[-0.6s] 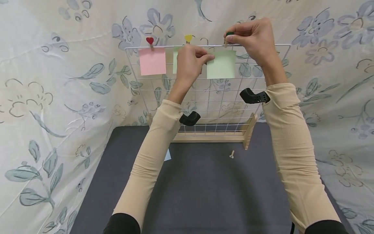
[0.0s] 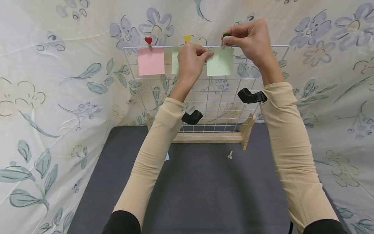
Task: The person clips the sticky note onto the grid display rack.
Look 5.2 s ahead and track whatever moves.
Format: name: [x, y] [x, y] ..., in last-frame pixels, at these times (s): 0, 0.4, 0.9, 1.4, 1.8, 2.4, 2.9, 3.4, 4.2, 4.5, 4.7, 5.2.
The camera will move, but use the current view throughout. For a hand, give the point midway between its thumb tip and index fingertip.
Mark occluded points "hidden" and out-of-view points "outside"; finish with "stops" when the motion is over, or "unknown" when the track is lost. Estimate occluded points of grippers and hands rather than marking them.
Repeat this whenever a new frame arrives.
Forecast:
light blue sticky note: [167, 157] [167, 157] [167, 157] [167, 157] [167, 157] [167, 157] [167, 157] [167, 157] [160, 149] [160, 151] [160, 152] [161, 154]
left hand: [214, 52] [213, 51] [214, 49] [213, 49] [211, 57] [187, 92] [156, 132] [151, 149] [154, 154] stops
right hand: [226, 35] [224, 36] [226, 35] [225, 37] [241, 56] [243, 102] [239, 136] [235, 152] [230, 153] [231, 151] [230, 153] [234, 152]

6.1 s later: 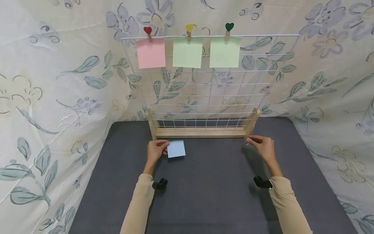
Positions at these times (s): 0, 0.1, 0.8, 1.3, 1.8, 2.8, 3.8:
light blue sticky note: [176, 149] [179, 147] [195, 138] [215, 123] [224, 115] [261, 80] [271, 55]
white heart clothespin: [248, 141] [248, 139] [254, 125] [260, 113] [264, 103] [288, 63] [280, 27]
left hand: [170, 143] [172, 141] [188, 130] [205, 113] [214, 104] [249, 65] [259, 41]
right hand: [250, 138] [250, 136] [255, 122] [261, 110] [265, 99] [290, 57] [281, 20]

